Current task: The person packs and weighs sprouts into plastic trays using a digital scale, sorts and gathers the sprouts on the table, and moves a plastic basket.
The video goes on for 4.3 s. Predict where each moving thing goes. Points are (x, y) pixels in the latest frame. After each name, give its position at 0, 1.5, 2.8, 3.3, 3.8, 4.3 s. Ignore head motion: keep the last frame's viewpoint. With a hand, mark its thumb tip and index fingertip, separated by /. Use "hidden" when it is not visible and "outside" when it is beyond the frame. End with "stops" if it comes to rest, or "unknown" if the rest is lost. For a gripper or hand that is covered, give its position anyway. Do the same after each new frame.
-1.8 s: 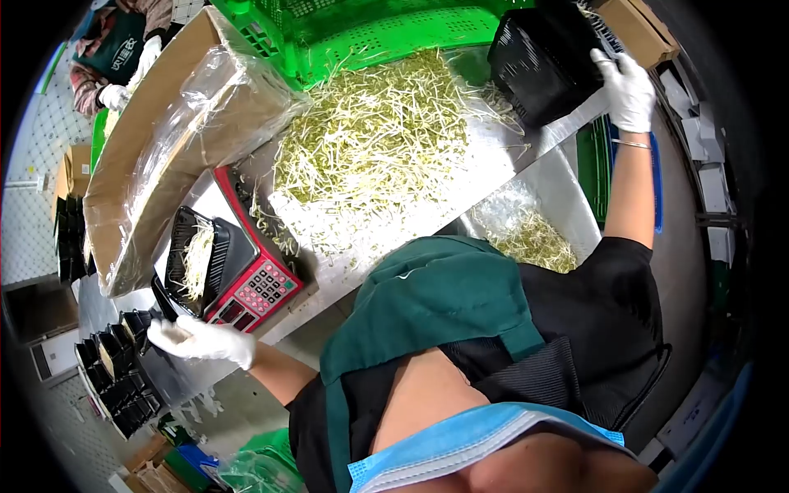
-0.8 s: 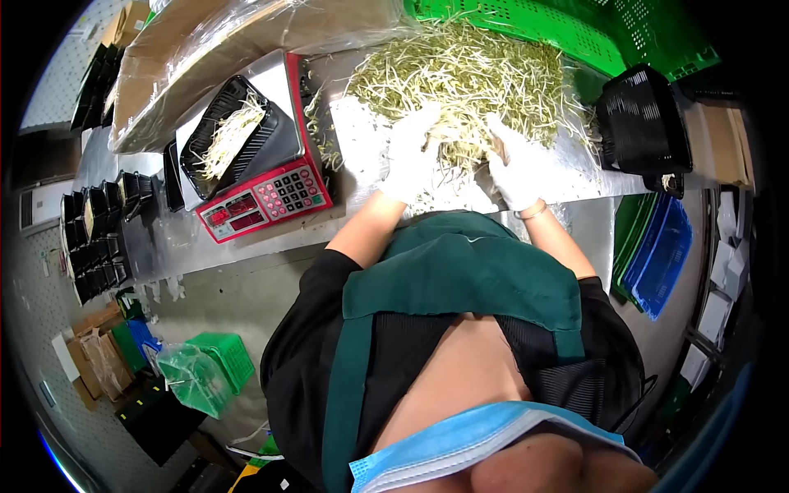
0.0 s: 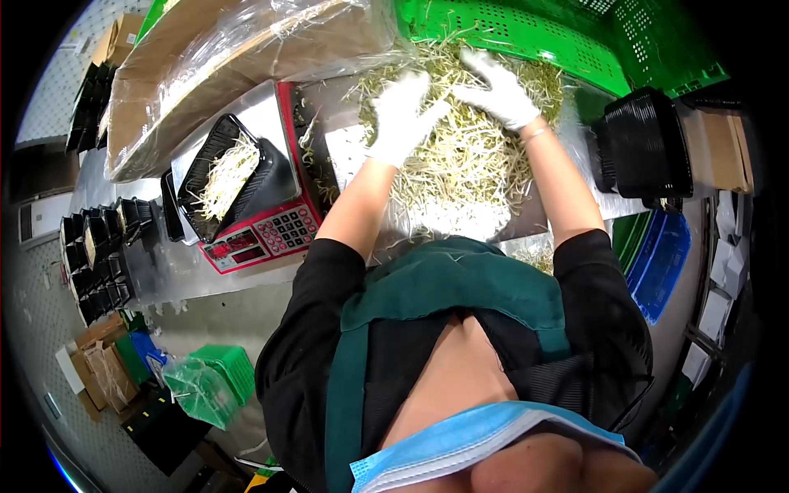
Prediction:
short stack of black plastic trays: (666, 203) (666, 203) (666, 203) (666, 203) (666, 203) (695, 166)
pile of loose sprouts: (462, 129) (462, 117) (462, 119) (452, 116) stops
handful of white sprouts: hidden hidden (458, 182) (551, 149) (670, 146) (703, 147)
left hand: (440, 105)/(425, 83) (436, 167)/(436, 130) (424, 184)/(427, 169) (457, 238)/(434, 178) (448, 205)/(414, 153) (435, 185)/(401, 142)
right hand: (462, 89)/(465, 63) (474, 158)/(459, 128) (456, 205)/(466, 146) (577, 145)/(575, 120) (677, 132)/(679, 112) (689, 168)/(697, 176)

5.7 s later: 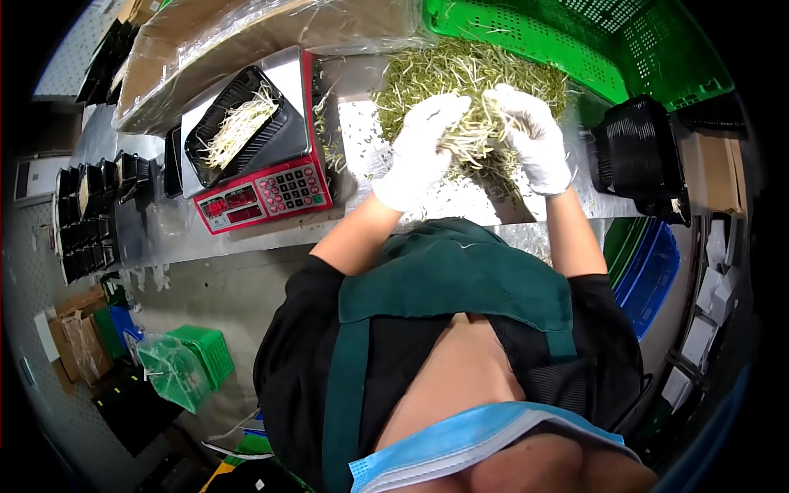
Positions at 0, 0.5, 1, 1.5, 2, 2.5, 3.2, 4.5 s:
left hand: (455, 143)/(464, 114) (448, 140)/(441, 101) (436, 150)/(414, 107) (452, 156)/(449, 114) (441, 168)/(408, 113) (444, 155)/(442, 122) (432, 213)/(410, 151) (438, 196)/(436, 141)
right hand: (495, 136)/(488, 107) (459, 70)/(463, 55) (498, 79)/(498, 70) (483, 144)/(473, 113) (491, 170)/(513, 138) (525, 94)/(514, 77) (502, 213)/(533, 165) (489, 197)/(516, 135)

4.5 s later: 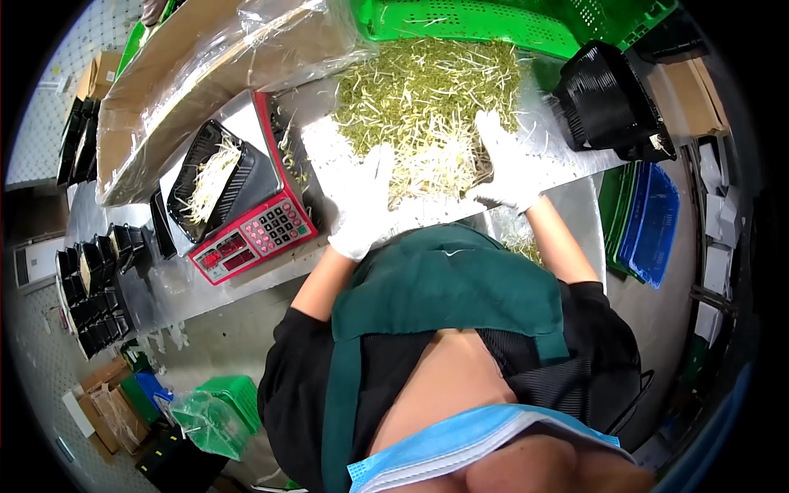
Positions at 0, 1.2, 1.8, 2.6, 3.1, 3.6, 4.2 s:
short stack of black plastic trays: (651, 144) (651, 144) (651, 144) (654, 123) stops
handful of white sprouts: (434, 169) (531, 104) (621, 88) hidden hidden hidden hidden
left hand: (414, 199)/(397, 147) (396, 194)/(375, 164) (393, 194)/(377, 169) (397, 162)/(369, 126) (428, 186)/(418, 152) (346, 145)/(319, 120) (398, 224)/(348, 180)
right hand: (463, 186)/(474, 119) (537, 87)/(531, 71) (622, 95)/(633, 87) (665, 114)/(673, 99) (450, 195)/(441, 150) (523, 152)/(543, 111) (468, 88)/(468, 51)

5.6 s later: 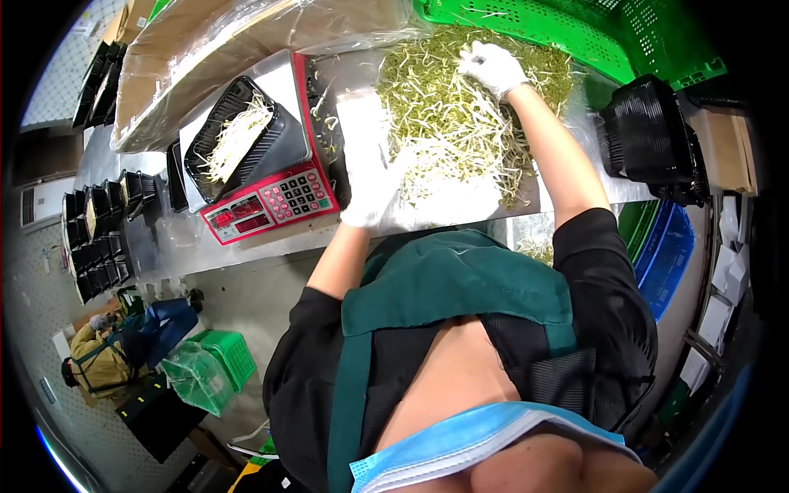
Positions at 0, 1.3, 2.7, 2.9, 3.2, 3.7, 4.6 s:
handful of white sprouts: hidden hidden hidden hidden hidden (466, 167) (550, 124)
left hand: (404, 148)/(372, 113) (366, 91)/(326, 79) (444, 205)/(418, 140) (464, 198)/(466, 148) (460, 136)/(446, 93) (449, 185)/(450, 151) (424, 187)/(421, 164)
right hand: (455, 72)/(462, 58) (478, 119)/(483, 79) (486, 195)/(494, 144) (479, 180)/(482, 147) (476, 123)/(479, 94) (479, 188)/(476, 144) (564, 136)/(569, 116)

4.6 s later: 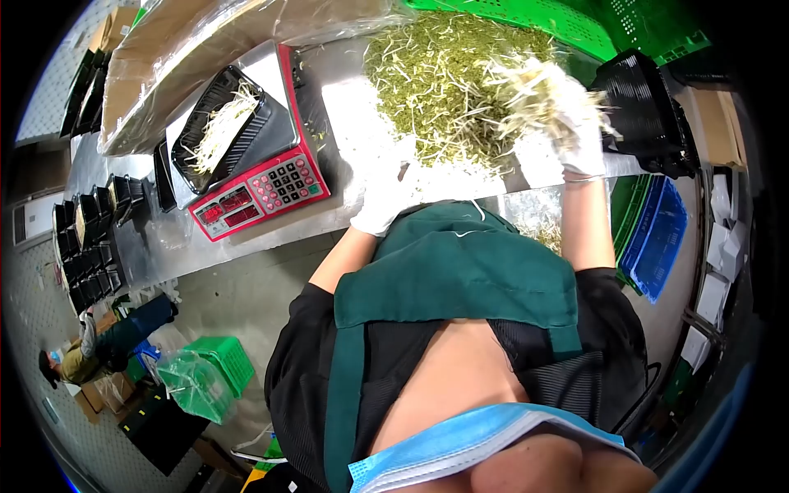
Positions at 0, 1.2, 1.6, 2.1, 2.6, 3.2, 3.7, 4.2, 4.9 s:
pile of loose sprouts: (450, 86) (453, 77) (466, 87) (456, 68) (454, 80) (461, 96) (472, 89) (581, 184) (586, 244)
handful of white sprouts: (536, 99) (659, 100) stops
left hand: (414, 167)/(410, 145) (478, 150)/(427, 82) (561, 254)/(591, 199) (383, 51)/(337, 42) (422, 27)/(390, 19) (429, 36)/(419, 21) (448, 146)/(414, 81) (555, 228)/(574, 172) (421, 112)/(368, 69)
right hand: (551, 107)/(555, 88) (501, 50)/(493, 39) (606, 187)/(593, 181) (584, 123)/(586, 108) (454, 14)/(458, 12) (426, 33)/(420, 26) (462, 33)/(454, 22) (574, 146)/(566, 136) (557, 96)/(585, 78)

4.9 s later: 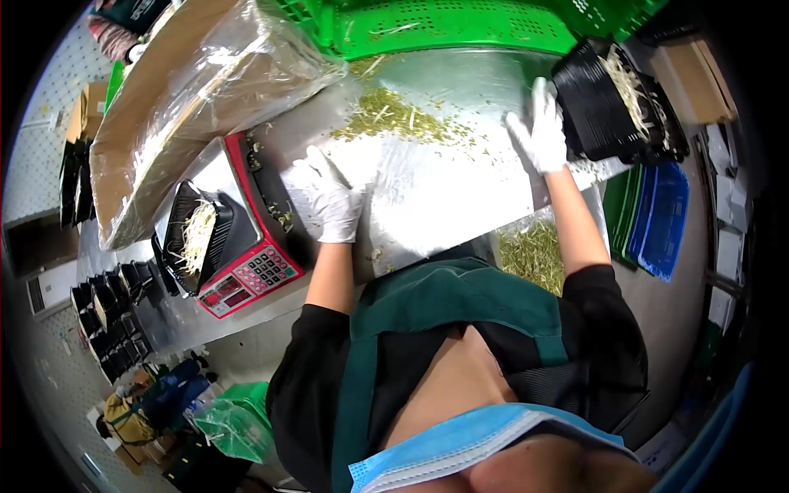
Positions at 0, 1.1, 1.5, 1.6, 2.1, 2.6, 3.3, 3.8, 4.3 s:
tall stack of black plastic trays: (604, 101) (604, 101) (608, 124) (602, 152) (343, 123) (303, 139) (303, 139) (294, 134) (255, 142)
short stack of black plastic trays: (663, 126) (663, 126) (663, 126) (663, 126) (663, 126) (663, 126) (653, 125) (656, 108) (656, 108)
green perforated plastic basket: (456, 20) (456, 20) (456, 20) (456, 20) (456, 20) (456, 20) (456, 20) outside outside
handful of white sprouts: (626, 89) (626, 89) (634, 123) (631, 150) (350, 118) (299, 128) (299, 128) (291, 129) (248, 140)
left hand: (371, 175)/(308, 148) (528, 258)/(543, 212) (374, 232)/(345, 204) (355, 249)/(319, 226) (407, 252)/(406, 218) (410, 233)/(394, 194) (475, 242)/(485, 232) (338, 184)/(306, 145) (293, 186)/(257, 152)
right hand: (510, 118)/(538, 86) (631, 198)/(648, 182) (607, 162)/(626, 171) (597, 195)/(615, 199) (330, 227)/(322, 166) (565, 64)/(589, 52) (650, 138)/(669, 122) (535, 20)/outside outside

